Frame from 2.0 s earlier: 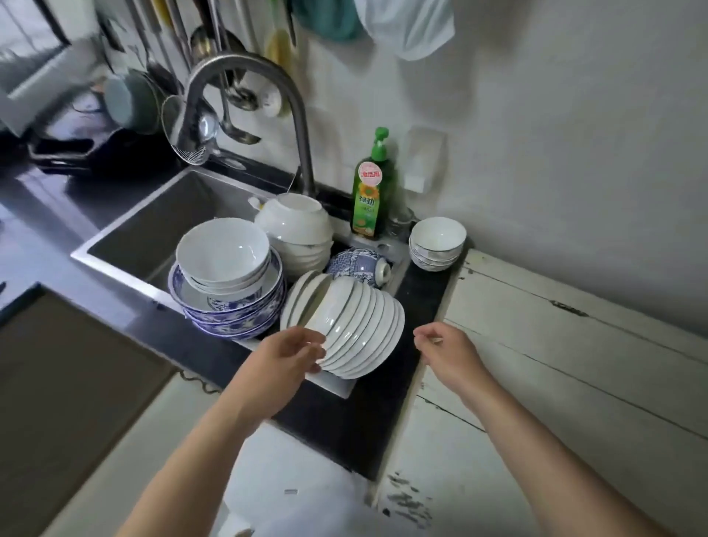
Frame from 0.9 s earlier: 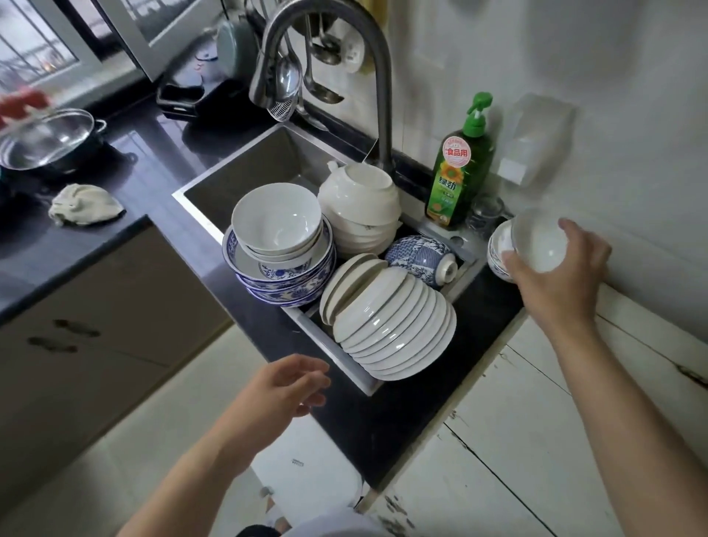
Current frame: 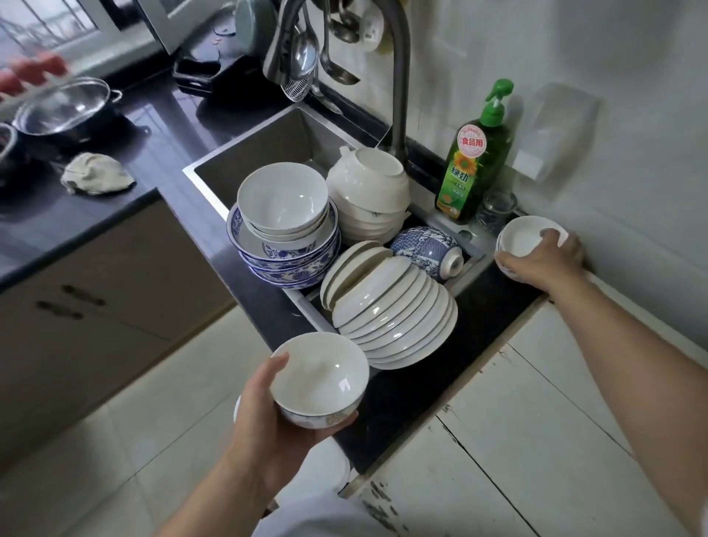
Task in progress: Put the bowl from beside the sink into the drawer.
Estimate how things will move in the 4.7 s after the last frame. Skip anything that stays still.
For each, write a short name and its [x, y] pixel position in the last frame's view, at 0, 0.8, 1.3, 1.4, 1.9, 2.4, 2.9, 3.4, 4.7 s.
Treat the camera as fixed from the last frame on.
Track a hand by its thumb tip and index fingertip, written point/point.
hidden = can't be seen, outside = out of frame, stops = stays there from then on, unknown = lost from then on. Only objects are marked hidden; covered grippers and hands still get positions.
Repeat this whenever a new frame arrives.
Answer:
small white bowl with blue and gold pattern: [320, 379] [261, 364] [165, 466] [106, 526] outside outside outside outside outside
small white bowl with blue and gold pattern: [529, 242] [517, 233] [130, 477] outside outside hidden outside outside outside
left hand: [299, 354]/[317, 346] [256, 338]/[289, 325] [171, 373]/[247, 376] [134, 402]/[219, 394] outside outside outside outside outside
right hand: [494, 252]/[549, 235] [480, 253]/[527, 243] [221, 519]/[242, 406] outside/[156, 456] outside outside outside outside outside

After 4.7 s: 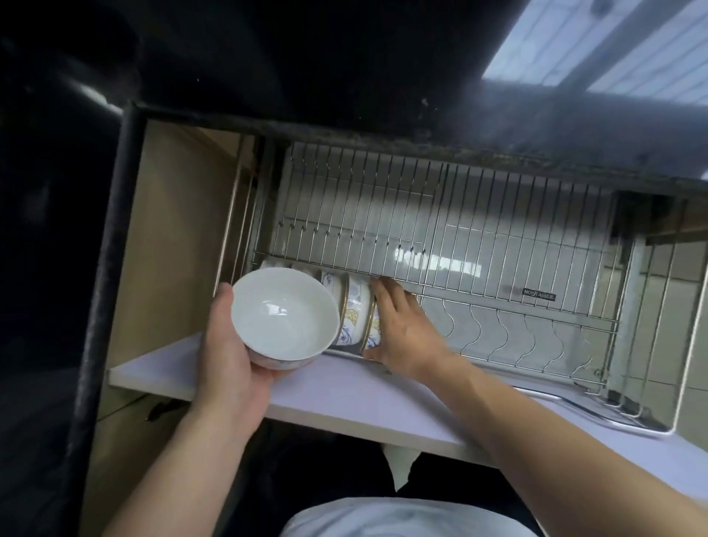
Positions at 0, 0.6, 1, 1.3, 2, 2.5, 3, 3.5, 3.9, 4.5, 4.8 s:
small white bowl with blue and gold pattern: [284, 317] [286, 321] [369, 317] [430, 315] [413, 323] [413, 323] [414, 324] [420, 327] stops
left hand: [231, 284]/[271, 284] [232, 287]/[273, 284] [334, 292]/[382, 296] [397, 315]/[424, 309] [316, 339]/[321, 332] [317, 342]/[322, 341] [321, 341]/[328, 340] [373, 347]/[374, 332] unknown
right hand: [363, 354]/[375, 276] [362, 357]/[375, 275] [402, 388]/[427, 281] [404, 374]/[478, 270] [398, 359]/[411, 284] [393, 361]/[409, 286] [397, 355]/[412, 288] [513, 368]/[536, 317] outside unknown

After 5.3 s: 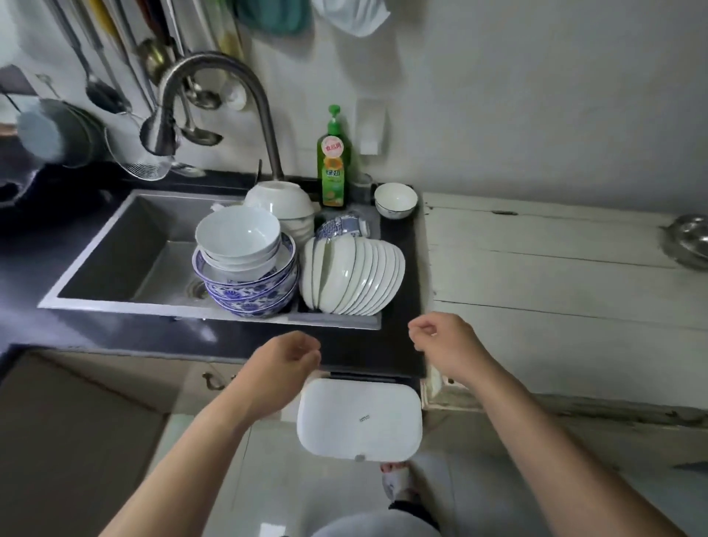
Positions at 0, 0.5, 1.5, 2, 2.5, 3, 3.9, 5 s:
small white bowl with blue and gold pattern: [396, 200] [396, 200] [401, 222] [320, 388] outside hidden hidden hidden
left hand: [315, 355]/[321, 349] [355, 284]/[356, 280] [377, 283]/[376, 280] [307, 395]/[321, 378] outside unknown
right hand: [412, 333]/[405, 332] [416, 235]/[410, 236] [425, 231]/[413, 233] [366, 329]/[355, 342] outside unknown

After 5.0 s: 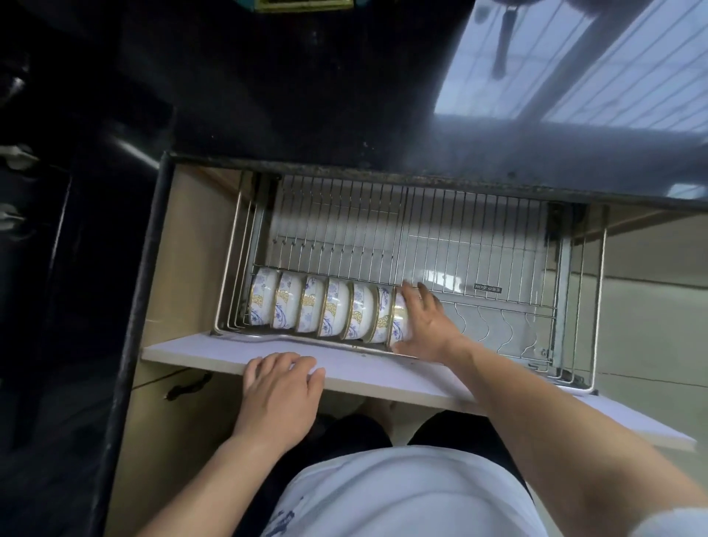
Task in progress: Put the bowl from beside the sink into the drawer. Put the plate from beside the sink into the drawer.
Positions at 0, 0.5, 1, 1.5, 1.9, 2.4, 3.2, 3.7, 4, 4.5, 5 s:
left hand: [316, 365]/[316, 356] [399, 345]/[394, 337] [465, 359]/[415, 342] [478, 380]/[445, 360] outside outside unknown
right hand: [390, 348]/[403, 280] [541, 380]/[564, 336] outside outside/[701, 397] outside outside outside unknown

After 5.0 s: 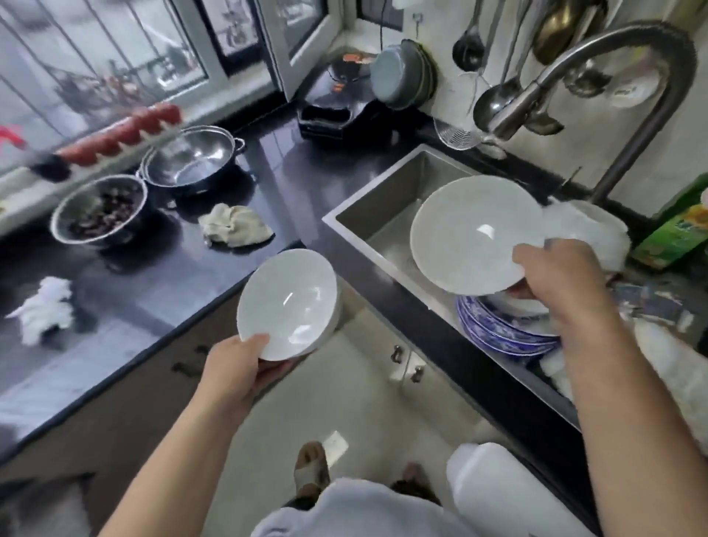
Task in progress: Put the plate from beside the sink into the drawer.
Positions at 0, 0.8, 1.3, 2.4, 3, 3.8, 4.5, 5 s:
plain white bowl: [288, 304] outside outside outside outside stops
plain white bowl: [478, 235] outside outside outside outside outside stops
left hand: [272, 336]/[279, 330] outside outside outside outside outside outside [297, 418]/[301, 424]
right hand: [519, 255]/[515, 260] outside outside outside outside outside outside [388, 458]/[372, 462]

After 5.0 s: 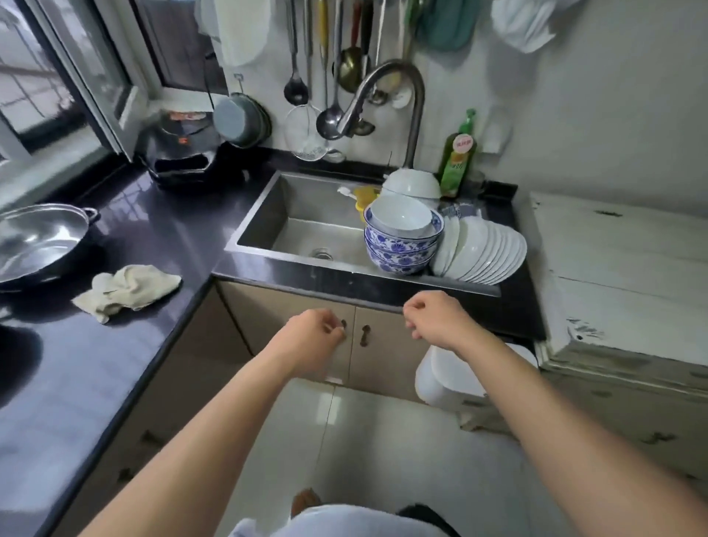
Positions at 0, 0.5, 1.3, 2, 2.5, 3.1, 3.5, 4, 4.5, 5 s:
white bowl with blue motif outside: [400, 214] [407, 214] [407, 217] [341, 247] [335, 252] [317, 234] [209, 304] outside hidden hidden
large blue-and-white floral bowl: [403, 236] [403, 236] [403, 236] [404, 227] [401, 233] [396, 204] [296, 225] [148, 471] outside outside
left hand: [339, 333]/[342, 339] [354, 245]/[357, 254] [373, 237]/[376, 239] [346, 259]/[333, 237] [341, 266]/[326, 245] [328, 250]/[310, 231] [246, 322]/[210, 309] outside unknown
right hand: [410, 315]/[401, 327] [438, 212]/[434, 211] [437, 199]/[438, 191] [440, 207]/[454, 210] [440, 231]/[439, 234] [436, 205]/[432, 209] [349, 219]/[341, 222] [228, 432]/[227, 436] outside outside

